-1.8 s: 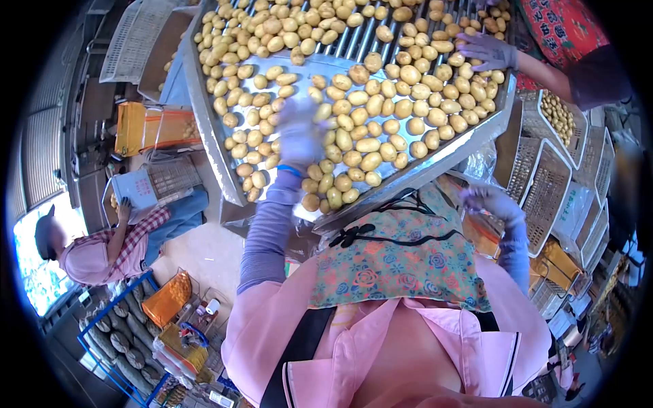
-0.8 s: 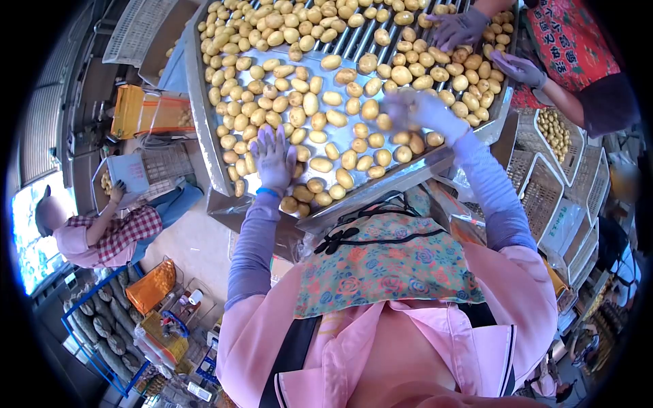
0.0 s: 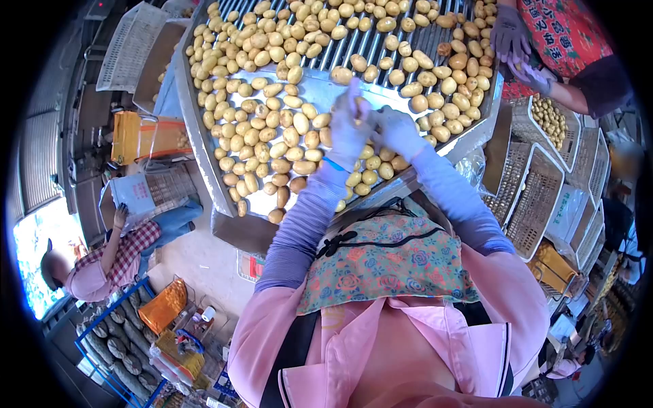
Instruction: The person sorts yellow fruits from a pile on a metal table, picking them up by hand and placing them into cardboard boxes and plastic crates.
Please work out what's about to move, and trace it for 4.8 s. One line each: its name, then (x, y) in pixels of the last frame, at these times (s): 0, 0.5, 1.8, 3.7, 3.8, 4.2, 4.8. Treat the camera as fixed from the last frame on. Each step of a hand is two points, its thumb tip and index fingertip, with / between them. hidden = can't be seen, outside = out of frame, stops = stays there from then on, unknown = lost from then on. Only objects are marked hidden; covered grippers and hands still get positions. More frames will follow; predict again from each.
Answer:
brown-spotted yellow fruits: (361, 115) (475, 177) hidden hidden hidden hidden hidden
pile of yellow fruits: (291, 138) (327, 147) (295, 135) (305, 141) (311, 149) (310, 168) (314, 158)
left hand: (361, 100)/(345, 81) (357, 185)/(363, 162) (293, 103)/(266, 94) (317, 106)/(291, 86) (330, 145)/(319, 117) (332, 197)/(338, 185) (372, 203)/(376, 176)
right hand: (375, 131)/(370, 114) (488, 157)/(471, 154) (381, 60)/(386, 43) (303, 60)/(313, 37) (311, 93)/(311, 70) (402, 145)/(400, 124) (455, 215)/(453, 205)

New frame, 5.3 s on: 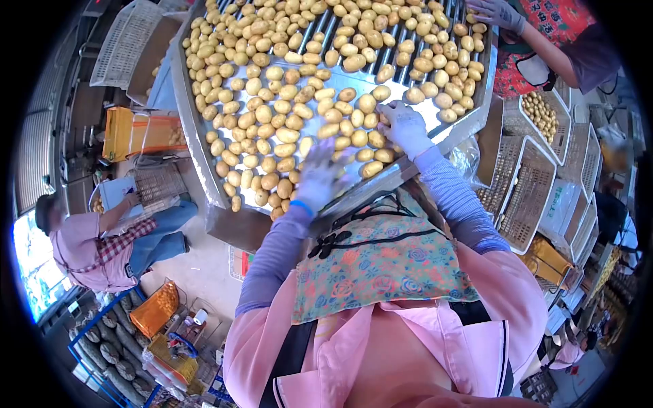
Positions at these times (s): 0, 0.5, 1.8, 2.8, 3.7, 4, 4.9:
yellow oval fruit: (385, 117) (556, 103) hidden hidden hidden hidden hidden
yellow oval fruit: hidden hidden (437, 60) (448, 109) hidden hidden hidden
pile of yellow fruits: (301, 138) (291, 124) (316, 130) (332, 107) (317, 136) (295, 133) (310, 136)
left hand: (336, 168)/(326, 140) (304, 110)/(284, 90) (364, 151)/(359, 124) (412, 98)/(412, 85) (355, 170)/(350, 139) (295, 146)/(270, 126) (356, 168)/(346, 137)
right hand: (383, 126)/(380, 109) (527, 94)/(543, 89) (436, 59)/(434, 50) (448, 100)/(444, 99) (372, 154)/(369, 125) (423, 93)/(423, 72) (418, 128)/(416, 101)

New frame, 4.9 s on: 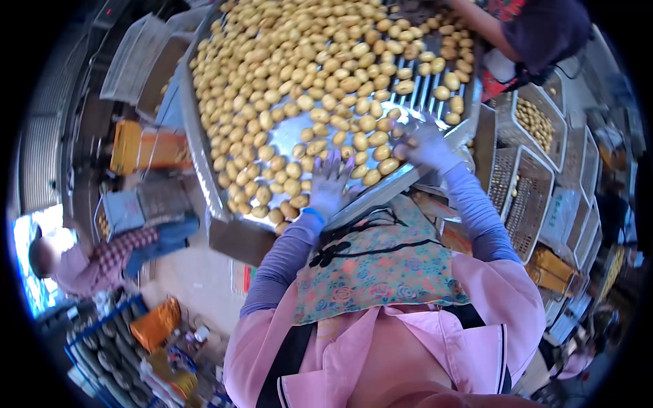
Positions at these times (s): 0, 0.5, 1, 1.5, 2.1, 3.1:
pile of yellow fruits: (306, 153) (283, 149) (301, 151) (288, 162) (306, 158) (305, 139)
left hand: (350, 183)/(340, 154) (310, 182)/(299, 159) (347, 182)/(338, 156) (298, 177)/(283, 159) (355, 169)/(349, 142) (357, 123)/(350, 98)
right hand: (408, 142)/(405, 117) (383, 86)/(383, 75) (357, 129)/(346, 109) (331, 200)/(316, 194) (359, 127)/(355, 104) (387, 135)/(390, 124)

